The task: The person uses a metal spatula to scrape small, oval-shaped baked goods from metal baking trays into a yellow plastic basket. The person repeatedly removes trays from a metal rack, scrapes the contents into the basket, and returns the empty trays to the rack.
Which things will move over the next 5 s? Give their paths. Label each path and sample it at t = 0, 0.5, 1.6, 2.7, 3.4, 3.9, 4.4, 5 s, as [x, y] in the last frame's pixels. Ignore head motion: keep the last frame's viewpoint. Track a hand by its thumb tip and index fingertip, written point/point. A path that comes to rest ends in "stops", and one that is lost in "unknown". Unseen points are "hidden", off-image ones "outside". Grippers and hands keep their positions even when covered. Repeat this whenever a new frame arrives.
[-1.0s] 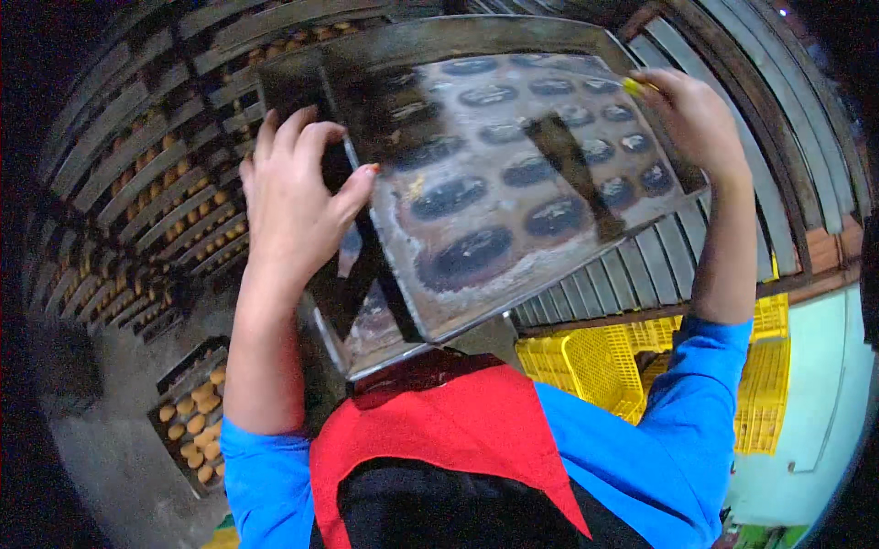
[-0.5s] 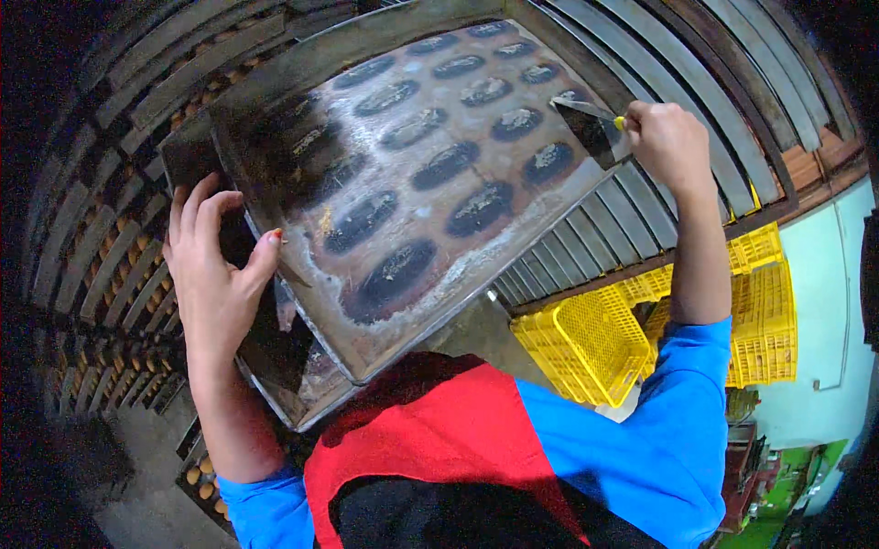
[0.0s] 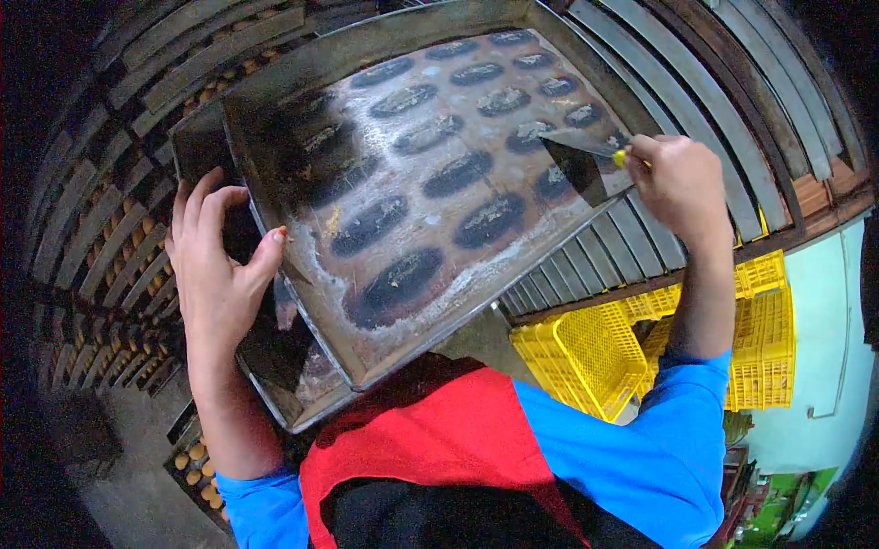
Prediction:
metal baking tray with oval marks: [433, 176] [431, 176] [431, 171] [421, 175] [425, 166] [426, 167] [433, 166] [443, 160]
metal spatula with yellow handle: [591, 147] [579, 142] [517, 89] [425, 69] [542, 46] [559, 72] [594, 109] [589, 82]
left hand: [266, 233]/[232, 193] [266, 231]/[234, 193] [266, 232]/[231, 194] [266, 233]/[232, 197] [266, 234]/[230, 195] [261, 238]/[223, 195] [258, 240]/[221, 198] [241, 232]/[211, 196]
right hand: [640, 153]/[645, 154] [624, 148]/[631, 148] [579, 90]/[580, 92] [464, 52]/[469, 47] [579, 40]/[579, 37] [595, 71]/[596, 67] [632, 113]/[631, 107] [624, 88]/[626, 85]

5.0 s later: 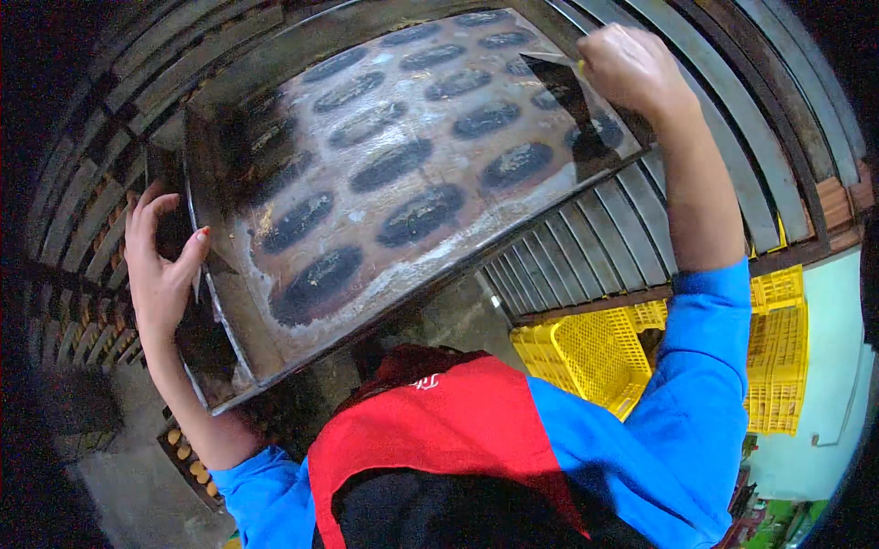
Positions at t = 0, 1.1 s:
metal baking tray with oval marks: [391, 154] [366, 163]
metal spatula with yellow handle: [558, 59] [584, 69]
right hand: [600, 62]/[605, 60] [636, 105]/[635, 91]

